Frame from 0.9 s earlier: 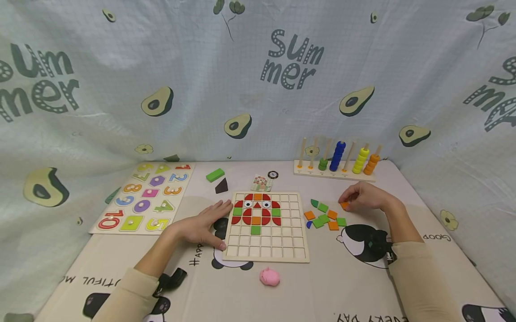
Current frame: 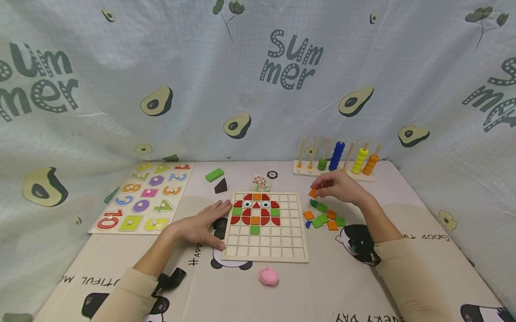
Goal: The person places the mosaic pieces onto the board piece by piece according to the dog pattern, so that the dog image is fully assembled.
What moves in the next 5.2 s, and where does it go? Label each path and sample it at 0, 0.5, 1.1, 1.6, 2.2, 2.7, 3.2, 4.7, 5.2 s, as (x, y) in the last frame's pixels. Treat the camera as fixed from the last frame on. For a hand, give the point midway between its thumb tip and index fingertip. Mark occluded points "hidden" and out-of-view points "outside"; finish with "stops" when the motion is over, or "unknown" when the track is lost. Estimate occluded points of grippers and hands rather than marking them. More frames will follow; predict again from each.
orange square tile: (314, 193) (273, 213) (265, 230) stops
orange square tile: (331, 215) (331, 215) (331, 215) (331, 215) (331, 215) (331, 215) (331, 215) (276, 228) (274, 230)
right hand: (311, 191) (268, 211) (259, 228) (259, 229) (276, 206) (322, 200) (327, 214) (271, 226) (269, 230)

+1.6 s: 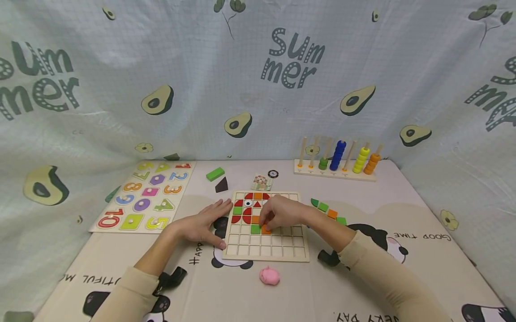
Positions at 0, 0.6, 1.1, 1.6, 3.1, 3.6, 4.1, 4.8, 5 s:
orange square tile: (332, 214) (332, 214) (332, 214) (332, 214) (276, 228) stops
right hand: (259, 228) (277, 205) (323, 200) (328, 214) (272, 226) (270, 229) (271, 225) (307, 197) (308, 200)

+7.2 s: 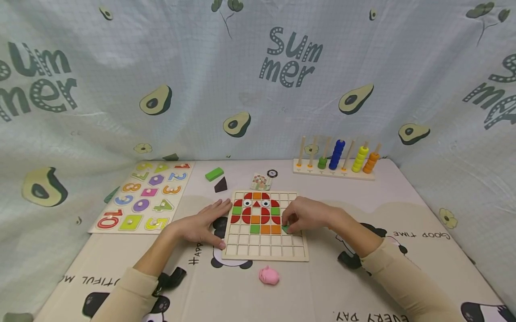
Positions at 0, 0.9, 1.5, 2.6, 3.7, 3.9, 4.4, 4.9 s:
small blue tile: (308, 223) (308, 223) (308, 224) (303, 210) (296, 231) stops
right hand: (282, 231) (291, 214) (305, 224) (299, 212) (291, 232) (291, 232) (291, 226) (321, 197)

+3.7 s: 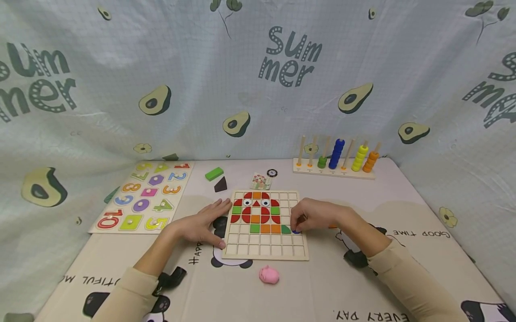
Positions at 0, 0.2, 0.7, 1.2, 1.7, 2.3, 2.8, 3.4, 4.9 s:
green square tile: hidden hidden hidden (321, 205) (321, 205) (309, 195) (257, 222) (253, 239) (255, 239)
right hand: (291, 232) (291, 232) (290, 225) (320, 197) (317, 205) (306, 193) (255, 219) (247, 238) (305, 208)

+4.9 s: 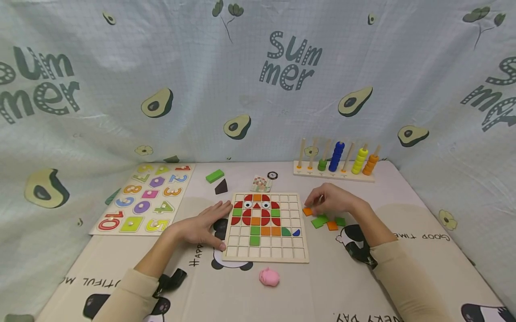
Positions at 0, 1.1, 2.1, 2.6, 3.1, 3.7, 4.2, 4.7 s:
orange square tile: (308, 211) (292, 207) (266, 241) stops
orange square tile: (332, 225) (332, 225) (332, 225) (332, 225) (332, 225) (331, 225) (335, 216) (314, 204)
right hand: (305, 210) (290, 210) (262, 243) (263, 240) (308, 207) (327, 224) (328, 217) (311, 204)

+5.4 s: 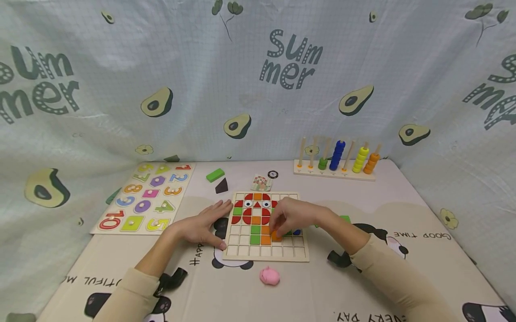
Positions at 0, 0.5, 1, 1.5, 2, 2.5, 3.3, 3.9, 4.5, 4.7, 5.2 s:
green square tile: (345, 218) (345, 218) (345, 218) (345, 218) (344, 219) (342, 216) (295, 224) (288, 239) stops
right hand: (270, 234) (270, 240) (282, 219) (333, 207) (341, 219) (338, 215) (295, 225) (286, 241) (287, 230) (297, 206) (315, 210)

